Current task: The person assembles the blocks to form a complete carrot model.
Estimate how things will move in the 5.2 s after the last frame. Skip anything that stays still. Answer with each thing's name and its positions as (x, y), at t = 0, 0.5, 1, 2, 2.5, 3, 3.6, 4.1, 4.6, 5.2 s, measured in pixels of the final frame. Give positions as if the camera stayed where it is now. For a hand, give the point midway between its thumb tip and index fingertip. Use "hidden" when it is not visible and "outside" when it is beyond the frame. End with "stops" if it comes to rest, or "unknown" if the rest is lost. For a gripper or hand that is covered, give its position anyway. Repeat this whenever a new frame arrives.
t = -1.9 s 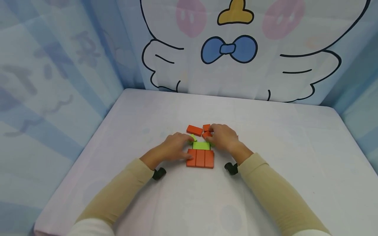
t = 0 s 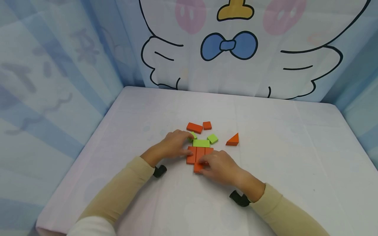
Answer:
small orange square block: (207, 125) (207, 125) (207, 125) (207, 125) (207, 125) (207, 126) (209, 131) (211, 151) (207, 168) (205, 168)
right hand: (200, 167) (199, 167) (199, 163) (208, 125) (208, 125) (210, 126) (213, 131) (215, 151) (211, 167) (210, 168)

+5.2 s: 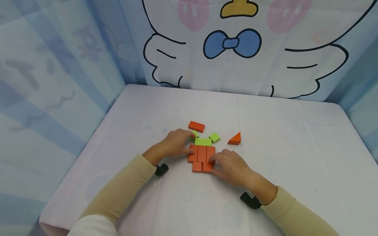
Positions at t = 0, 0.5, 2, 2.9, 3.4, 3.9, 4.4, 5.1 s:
orange rectangular block: (197, 127) (197, 127) (197, 127) (196, 126) (200, 124) (207, 130) (209, 156) (200, 176)
right hand: (212, 166) (210, 166) (210, 136) (201, 126) (205, 125) (214, 132) (216, 157) (206, 176)

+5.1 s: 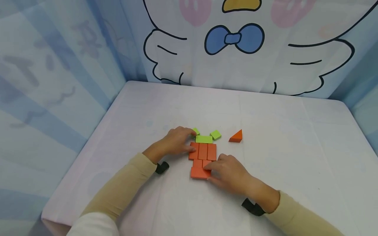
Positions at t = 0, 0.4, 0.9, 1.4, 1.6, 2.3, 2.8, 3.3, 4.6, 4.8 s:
orange triangular block: (237, 137) (237, 137) (237, 137) (237, 137) (237, 137) (237, 137) (237, 137) (237, 138) (234, 145) (229, 152)
right hand: (207, 174) (208, 175) (208, 174) (200, 170) (200, 169) (201, 169) (223, 143) (237, 138) (235, 146) (230, 152)

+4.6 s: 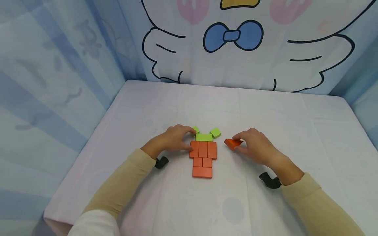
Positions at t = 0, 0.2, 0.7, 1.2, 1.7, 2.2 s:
orange triangular block: (233, 143) (228, 150) (212, 169) (205, 180) stops
right hand: (235, 144) (230, 150) (214, 169) (206, 180) stops

